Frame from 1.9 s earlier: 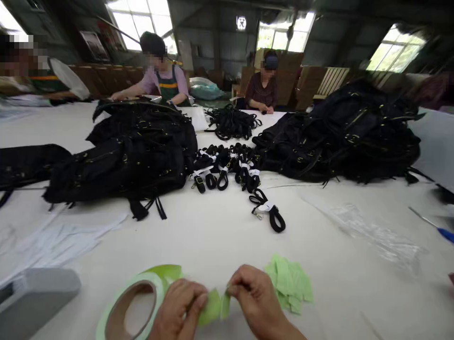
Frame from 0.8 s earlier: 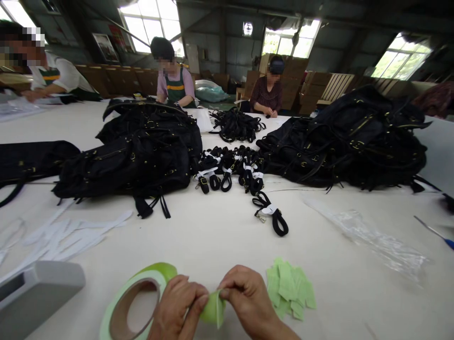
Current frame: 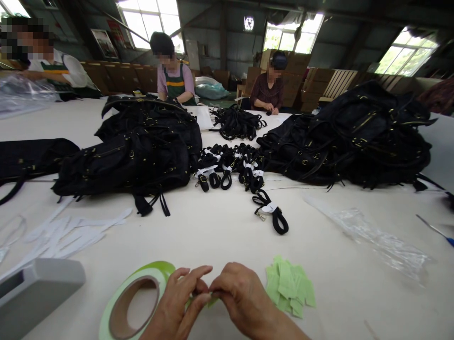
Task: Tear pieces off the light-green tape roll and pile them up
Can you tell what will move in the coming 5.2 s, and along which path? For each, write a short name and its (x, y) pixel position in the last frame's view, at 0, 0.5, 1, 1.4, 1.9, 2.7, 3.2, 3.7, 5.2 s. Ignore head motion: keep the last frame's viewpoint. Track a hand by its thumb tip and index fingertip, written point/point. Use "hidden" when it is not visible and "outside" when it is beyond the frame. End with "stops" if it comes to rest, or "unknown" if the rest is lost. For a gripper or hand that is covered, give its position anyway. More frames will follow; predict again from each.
light-green tape roll: (137, 305) (140, 302) (139, 302) (139, 303) (139, 302) (140, 308) (142, 304) (142, 310) (144, 314)
left hand: (205, 291)/(210, 271) (183, 283)/(181, 282) (201, 285)/(204, 261) (199, 288)/(202, 295) (172, 282)/(172, 283) (203, 294)/(212, 281) (185, 281)/(190, 275) (198, 285)/(202, 258) (197, 290)/(205, 267)
right hand: (218, 292)/(210, 296) (245, 252)/(245, 257) (215, 291)/(204, 276) (222, 285)/(211, 289) (242, 256)/(244, 262) (222, 288)/(212, 295) (233, 272)/(231, 276) (216, 292)/(208, 292) (213, 292)/(203, 294)

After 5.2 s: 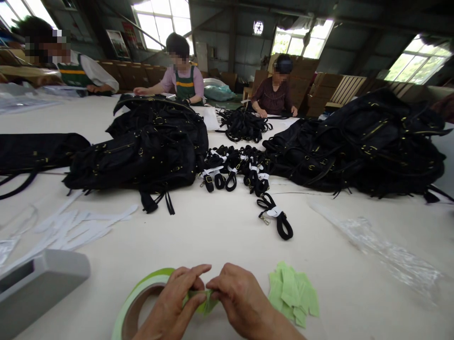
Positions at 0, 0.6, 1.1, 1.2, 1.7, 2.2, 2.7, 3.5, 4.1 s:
light-green tape roll: (148, 312) (149, 309) (150, 309) (150, 311) (153, 310) (148, 319) (146, 316) (144, 323) (158, 310)
light-green tape piece: hidden hidden (213, 294) (213, 296) (229, 282) hidden hidden hidden hidden
light-green tape piece: hidden hidden hidden hidden hidden hidden hidden (225, 292) (285, 277)
left hand: (201, 291)/(209, 268) (203, 287)/(212, 274) (208, 283)/(209, 291) (208, 283)/(209, 291) (187, 270)/(188, 277) (205, 278)/(211, 265) (199, 286)/(201, 293) (182, 280)/(188, 277) (200, 293)/(200, 286)
right hand: (216, 294)/(206, 296) (217, 290)/(208, 294) (222, 282)/(219, 288) (223, 284)/(220, 289) (241, 272)/(243, 279) (212, 296)/(201, 273) (217, 285)/(207, 276) (234, 279)/(233, 279) (292, 272)/(292, 277)

